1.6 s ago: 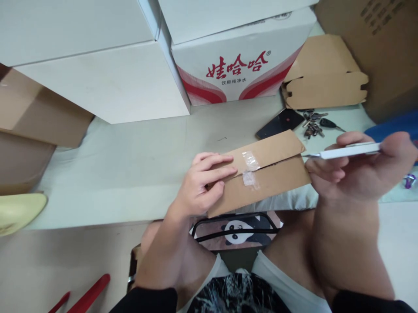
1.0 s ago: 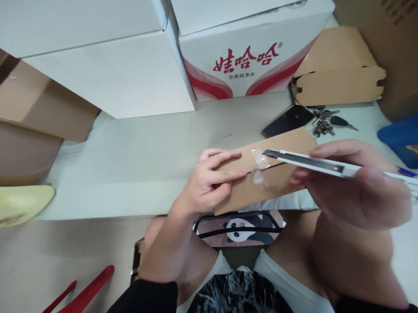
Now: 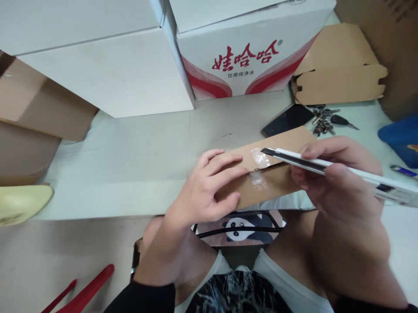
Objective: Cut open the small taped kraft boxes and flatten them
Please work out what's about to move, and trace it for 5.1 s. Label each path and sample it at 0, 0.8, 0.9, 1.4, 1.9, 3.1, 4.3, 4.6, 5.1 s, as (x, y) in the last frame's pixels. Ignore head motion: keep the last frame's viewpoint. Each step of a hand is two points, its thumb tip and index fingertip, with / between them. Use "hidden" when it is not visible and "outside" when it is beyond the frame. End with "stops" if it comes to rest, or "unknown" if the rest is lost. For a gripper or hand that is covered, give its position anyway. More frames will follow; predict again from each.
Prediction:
white utility knife: (340, 172) (336, 180) (336, 180) (337, 183) (336, 185) (333, 190) (323, 177) (329, 194) (321, 194)
left hand: (238, 193)/(248, 174) (242, 201)/(256, 182) (241, 199)/(253, 185) (239, 195)/(252, 184) (239, 193)/(251, 184) (237, 190)/(250, 181) (241, 200)/(254, 183) (241, 198)/(254, 184) (239, 195)/(253, 183)
right hand: (320, 164)/(303, 162) (291, 172)/(292, 178) (290, 173)/(292, 179) (284, 177)/(289, 184) (283, 183)/(284, 187) (282, 185)/(296, 191) (332, 179)/(295, 174) (274, 186)/(276, 188) (265, 180)/(267, 184)

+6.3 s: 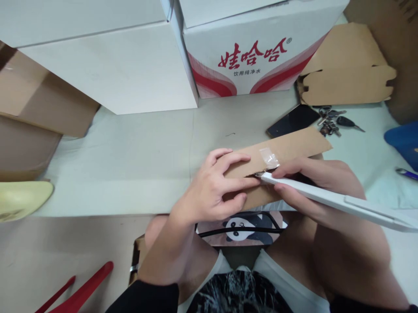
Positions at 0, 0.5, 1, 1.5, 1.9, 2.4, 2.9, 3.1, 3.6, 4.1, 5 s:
small taped kraft box: (272, 168) (272, 168) (272, 170) (273, 171) (272, 171) (273, 170) (270, 173) (263, 164) (246, 148) (238, 149) (248, 158)
white utility knife: (336, 201) (333, 198) (336, 194) (341, 194) (347, 190) (355, 194) (381, 194) outside (310, 153) hidden hidden
left hand: (244, 191)/(260, 184) (242, 187)/(259, 182) (242, 189)/(259, 182) (242, 188)/(259, 183) (242, 188)/(259, 183) (241, 188)/(260, 184) (219, 165)/(238, 169) (210, 159)/(223, 154) (182, 148)/(190, 146) (179, 149)/(187, 147) (220, 168)/(207, 147)
right hand: (272, 182)/(275, 185) (272, 179)/(271, 184) (275, 178)/(277, 186) (278, 179)/(284, 189) (285, 177)/(292, 187) (294, 184)/(304, 195) (373, 200)/(331, 183) outside (293, 145)/(297, 137) (283, 156)/(276, 154) (309, 166)/(295, 146)

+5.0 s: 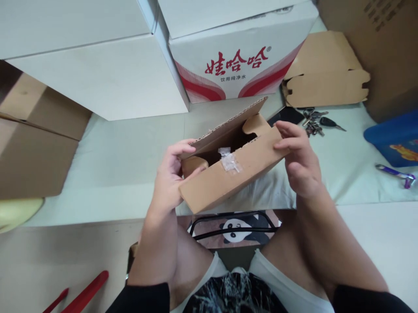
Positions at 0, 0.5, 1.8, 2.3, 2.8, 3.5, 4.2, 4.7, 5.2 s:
small taped kraft box: (232, 161) (242, 166) (238, 169) (237, 168) (238, 170) (239, 170) (239, 170) (238, 171) (238, 161)
left hand: (205, 171)/(192, 152) (220, 186)/(199, 154) (221, 184)/(199, 148) unknown
right hand: (287, 166)/(274, 148) (327, 176)/(291, 152) (306, 188)/(257, 174) (308, 184)/(258, 176) (306, 182)/(259, 174) (313, 185)/(263, 173) (315, 184)/(269, 173) (328, 180)/(278, 176) (287, 177)/(313, 118)

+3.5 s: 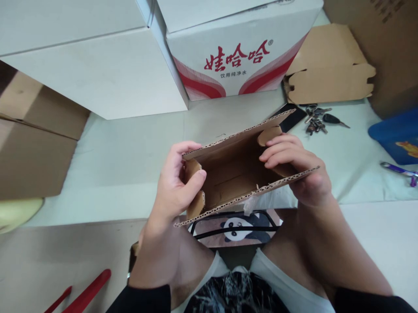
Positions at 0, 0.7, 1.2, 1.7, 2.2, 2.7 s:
small taped kraft box: (240, 170) (240, 169) (239, 170) (239, 160) (236, 160) (232, 162)
left hand: (204, 171)/(201, 150) (205, 170)/(199, 149) (202, 170)/(201, 152) (184, 162)/(188, 145) (179, 165)/(184, 145) (178, 157)/(177, 145)
right hand: (318, 185)/(265, 172) (321, 184)/(271, 172) (334, 179)/(280, 175) (290, 177)/(317, 113) (264, 190)/(276, 120) (267, 193)/(275, 123)

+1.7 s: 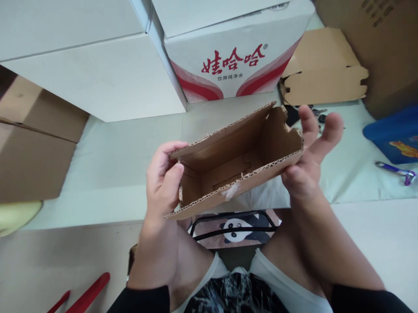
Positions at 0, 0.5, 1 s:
left hand: (181, 164)/(186, 146) (177, 167)/(182, 147) (176, 158)/(174, 147)
right hand: (284, 176)/(310, 115) (261, 190)/(271, 121) (263, 193)/(270, 124)

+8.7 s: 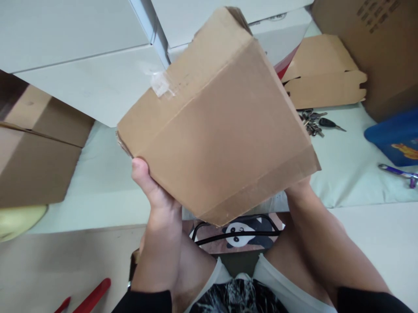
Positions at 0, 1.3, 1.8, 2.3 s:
small taped kraft box: (219, 126) (234, 161) (233, 186) (232, 184)
right hand: (272, 164)/(274, 149) (283, 167)/(266, 143) (278, 173)/(254, 145) (276, 171)/(255, 142)

